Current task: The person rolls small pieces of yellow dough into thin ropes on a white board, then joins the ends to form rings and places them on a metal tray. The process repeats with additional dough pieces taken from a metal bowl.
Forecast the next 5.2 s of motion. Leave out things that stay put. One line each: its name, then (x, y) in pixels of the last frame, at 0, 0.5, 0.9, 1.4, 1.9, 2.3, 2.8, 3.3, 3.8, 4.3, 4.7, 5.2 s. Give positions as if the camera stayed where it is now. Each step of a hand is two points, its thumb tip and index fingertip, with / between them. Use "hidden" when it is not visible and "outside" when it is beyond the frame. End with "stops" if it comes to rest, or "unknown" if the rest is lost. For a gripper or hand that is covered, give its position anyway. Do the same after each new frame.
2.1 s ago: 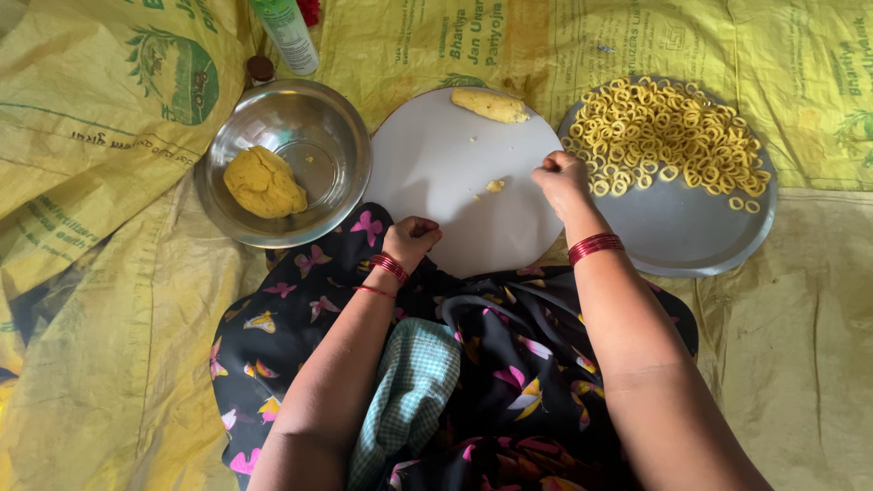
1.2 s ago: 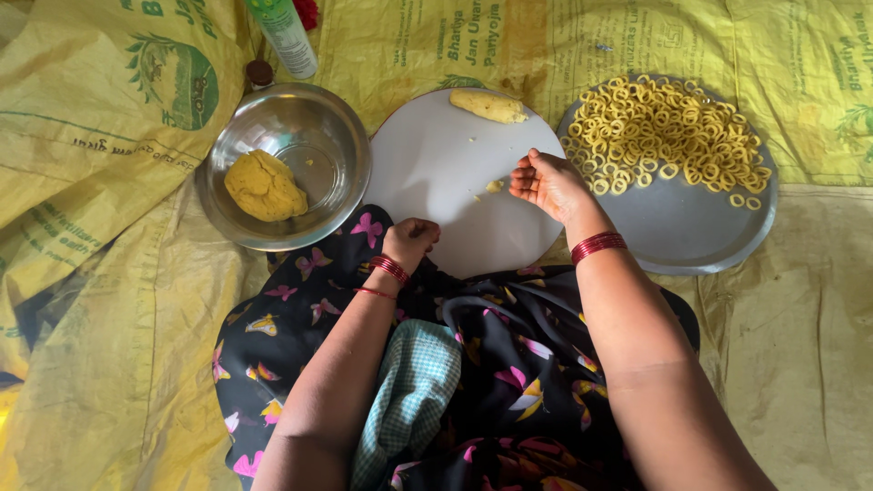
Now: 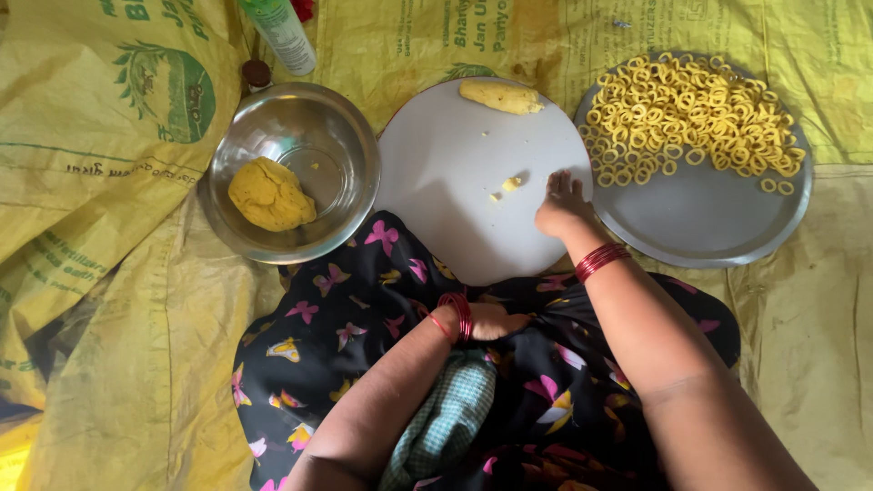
left hand: (531, 318)/(507, 335) (512, 271)/(499, 276) (494, 253)/(487, 256) (494, 251)/(487, 255) (494, 253)/(487, 255) (458, 239)/(444, 238) (414, 234)/(391, 219) (410, 227)/(389, 219) (418, 235)/(390, 223) stops
right hand: (549, 206)/(558, 169) (542, 223)/(524, 186) (558, 203)/(531, 166) (554, 219)/(524, 183) (548, 221)/(514, 187) (589, 198)/(575, 162) (594, 214)/(563, 178) (582, 215)/(564, 173) (596, 184)/(568, 148) (602, 224)/(561, 197) (600, 209)/(568, 172) (560, 190)/(530, 151)

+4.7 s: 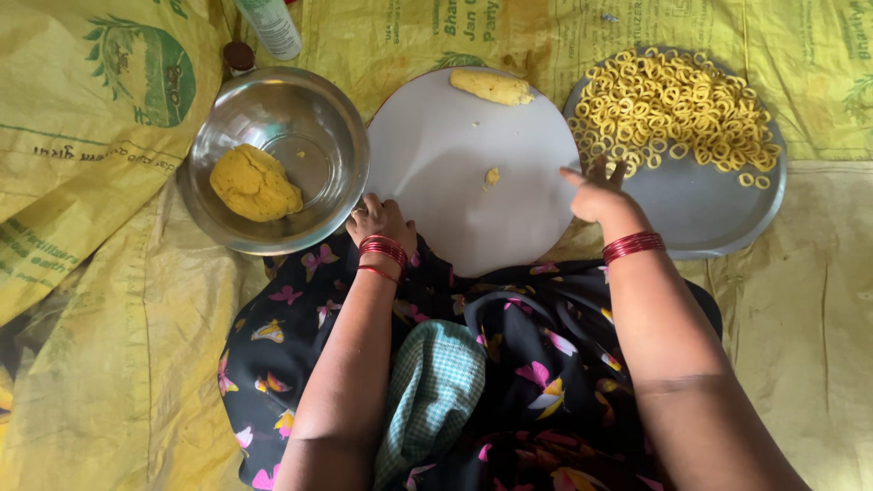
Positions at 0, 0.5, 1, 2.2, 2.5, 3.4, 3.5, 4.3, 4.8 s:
small piece of yellow dough: (492, 176) (492, 176) (492, 176) (492, 176) (492, 176) (505, 171) (506, 174) (512, 176) (516, 177)
right hand: (589, 202)/(558, 165) (551, 182)/(522, 143) (557, 177)/(533, 133) (544, 171)/(515, 137) (558, 206)/(522, 169) (508, 181)/(495, 147) (509, 184)/(498, 148) (507, 189)/(485, 169) (529, 232)/(479, 218)

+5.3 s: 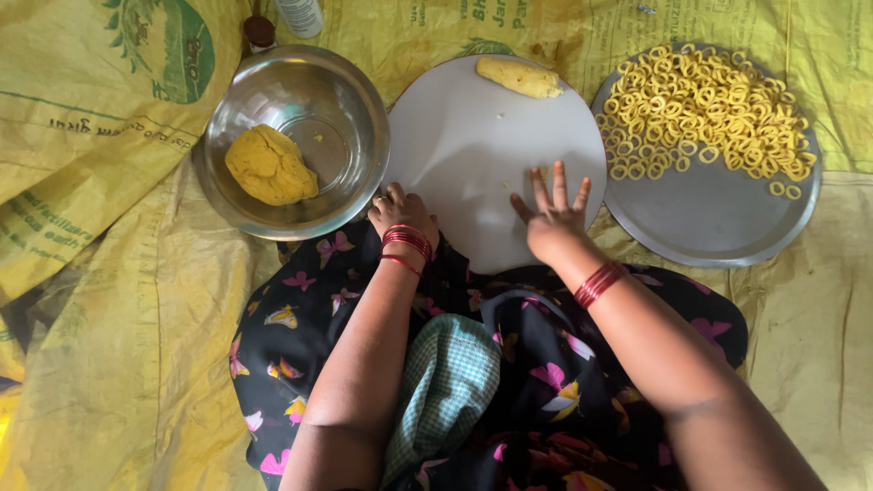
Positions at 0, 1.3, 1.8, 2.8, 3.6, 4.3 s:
left hand: (431, 218)/(405, 204) (382, 236)/(374, 233) (390, 222)/(368, 197) (487, 266)/(464, 253) (473, 269)/(454, 263) (429, 239)/(418, 227)
right hand: (544, 224)/(511, 194) (531, 231)/(500, 209) (542, 216)/(503, 187) (523, 238)/(486, 220) (530, 232)/(491, 214) (508, 230)/(478, 215)

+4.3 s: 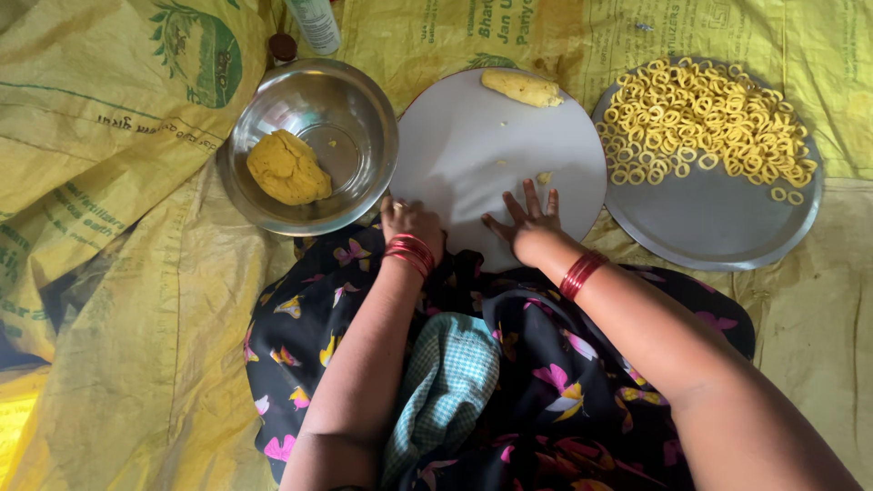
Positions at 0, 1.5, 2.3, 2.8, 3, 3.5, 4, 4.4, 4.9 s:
left hand: (436, 239)/(425, 229) (427, 232)/(377, 201) (427, 229)/(391, 209) (427, 227)/(392, 208) (427, 225)/(390, 207) (427, 225)/(392, 206) (429, 225)/(391, 207) (428, 225)/(387, 202) (431, 226)/(386, 192)
right hand: (512, 232)/(484, 219) (507, 207)/(472, 183) (503, 218)/(465, 195) (510, 214)/(469, 191) (516, 194)/(482, 163) (507, 189)/(466, 156) (563, 241)/(523, 217) (552, 215)/(517, 190) (557, 207)/(517, 184)

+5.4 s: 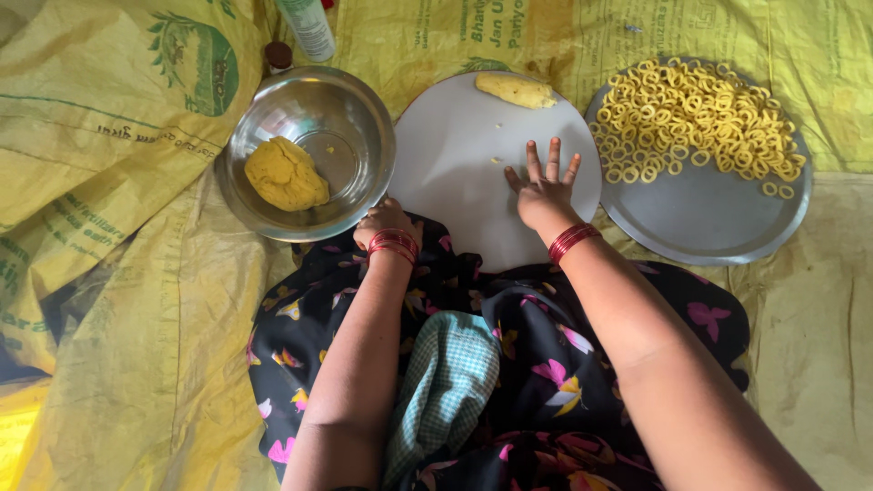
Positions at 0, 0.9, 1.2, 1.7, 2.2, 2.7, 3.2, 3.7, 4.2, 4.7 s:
left hand: (423, 226)/(384, 209) (420, 228)/(388, 214) (422, 227)/(388, 213) (421, 231)/(390, 214) (424, 228)/(390, 214) (422, 230)/(390, 214) (415, 232)/(393, 220) (425, 224)/(397, 215) (418, 221)/(412, 192) (417, 221)/(409, 192)
right hand: (538, 196)/(505, 170) (529, 188)/(510, 150) (516, 203)/(489, 162) (539, 184)/(509, 150) (537, 205)/(504, 182) (542, 203)/(507, 181) (527, 160)/(501, 123) (462, 134)/(437, 119) (439, 118)/(409, 90) (464, 151)/(429, 119)

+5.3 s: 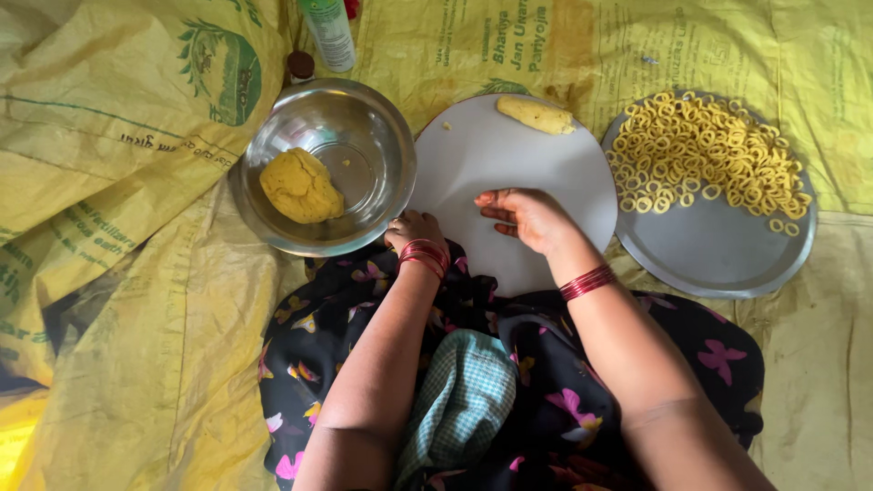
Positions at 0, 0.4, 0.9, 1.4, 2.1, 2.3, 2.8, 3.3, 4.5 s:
right hand: (497, 198)/(486, 198) (545, 197)/(537, 193) (550, 206)/(552, 188) (551, 210)/(546, 194) (555, 202)/(557, 198) (528, 217)/(530, 213) (552, 230)/(550, 189) (546, 236)/(538, 195) (524, 238)/(516, 197)

